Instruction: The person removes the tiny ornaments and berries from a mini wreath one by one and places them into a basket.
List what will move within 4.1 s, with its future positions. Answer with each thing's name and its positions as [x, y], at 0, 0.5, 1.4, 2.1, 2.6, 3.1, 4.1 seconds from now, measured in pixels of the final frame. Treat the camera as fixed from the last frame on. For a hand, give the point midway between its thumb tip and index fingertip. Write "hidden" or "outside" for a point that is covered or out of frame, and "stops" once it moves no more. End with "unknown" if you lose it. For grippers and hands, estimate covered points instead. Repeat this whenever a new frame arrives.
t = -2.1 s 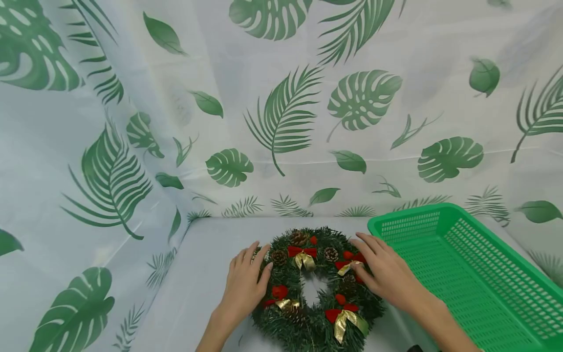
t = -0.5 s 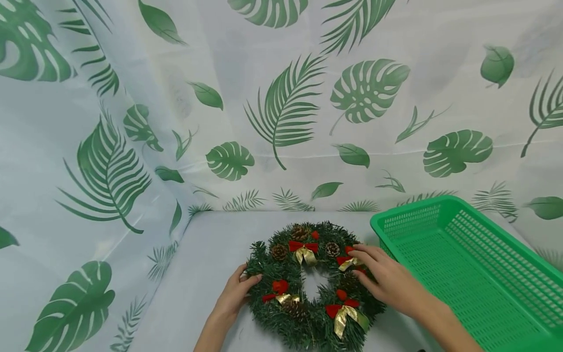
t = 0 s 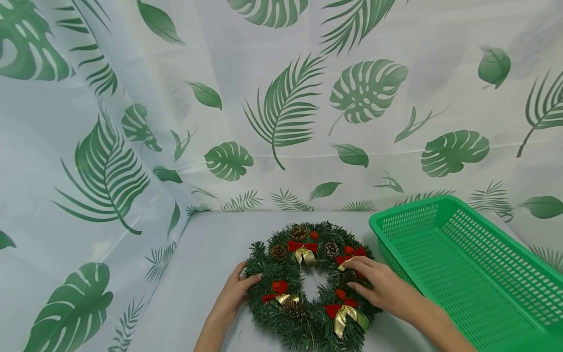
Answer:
small brown pine cone: [351, 278] [351, 280] [351, 280] [350, 280] [354, 279] [365, 270] [378, 252]
right hand: [353, 274] [353, 278] [353, 280] [353, 280] [356, 276] [367, 267] [385, 250]

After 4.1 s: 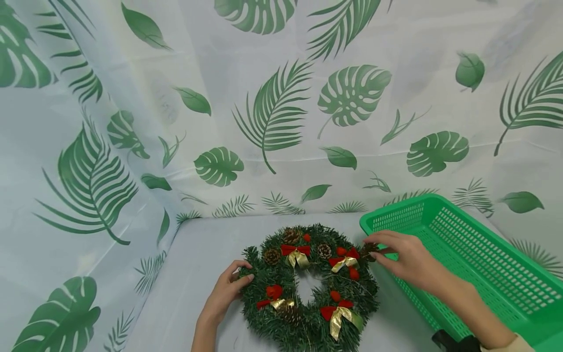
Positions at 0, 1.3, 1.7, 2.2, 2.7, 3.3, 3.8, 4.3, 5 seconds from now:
small brown pine cone: [369, 251] [389, 235] [393, 233] [396, 234] [397, 235] [398, 238] stops
right hand: [376, 249] [396, 231] [401, 228] [400, 229] [400, 232] stops

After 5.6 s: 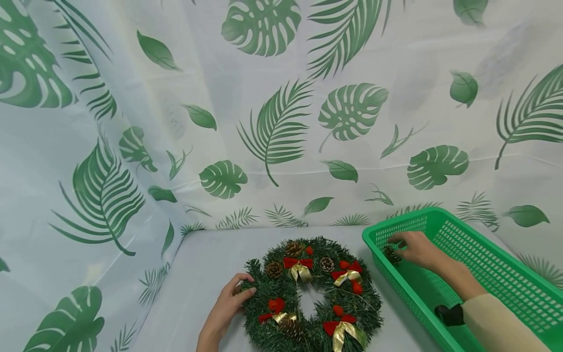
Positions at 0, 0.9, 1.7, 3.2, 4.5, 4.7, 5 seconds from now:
right hand: [399, 249] [397, 247] [397, 243] [361, 249] [332, 262] stops

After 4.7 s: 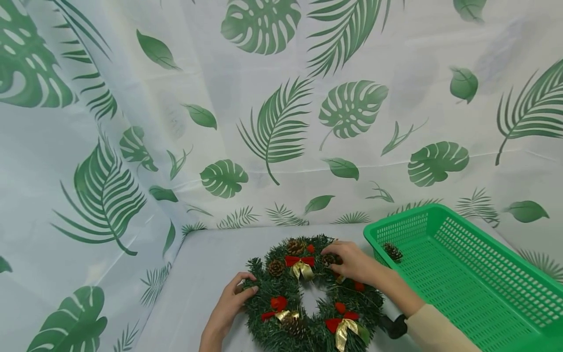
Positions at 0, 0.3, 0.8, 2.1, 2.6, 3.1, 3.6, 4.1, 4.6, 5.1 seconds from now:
white-tipped pine cone: [328, 260] [328, 261] [329, 261] [338, 253] [351, 247] [361, 243] [372, 240] [385, 239] [393, 240] [401, 247]
right hand: [333, 260] [333, 261] [333, 262] [344, 251] [357, 248] [368, 243] [379, 239] [392, 237] [400, 238] [408, 244]

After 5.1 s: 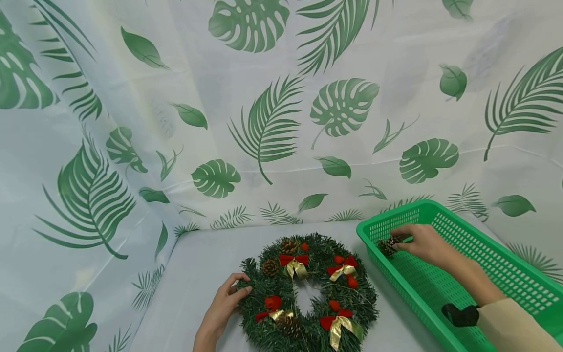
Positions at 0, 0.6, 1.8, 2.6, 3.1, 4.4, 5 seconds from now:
white-tipped pine cone: [393, 243] [393, 252] [391, 255] stops
right hand: [400, 241] [398, 253] [395, 260] [394, 259] [391, 250] [364, 240] [346, 241]

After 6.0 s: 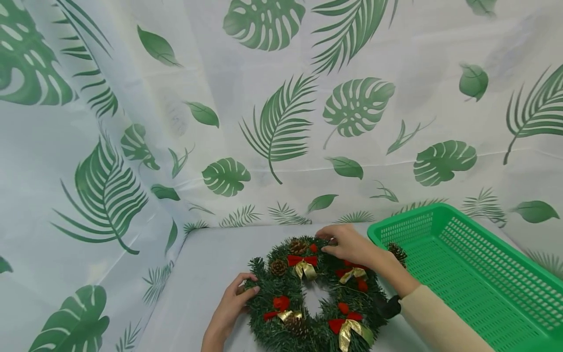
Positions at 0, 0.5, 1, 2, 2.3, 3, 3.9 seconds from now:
small brown pine cone: [298, 246] [298, 246] [300, 245] [299, 245] [300, 243] [312, 239] [330, 234]
right hand: [328, 243] [316, 242] [307, 244] [304, 245] [305, 243] [314, 240] [334, 235]

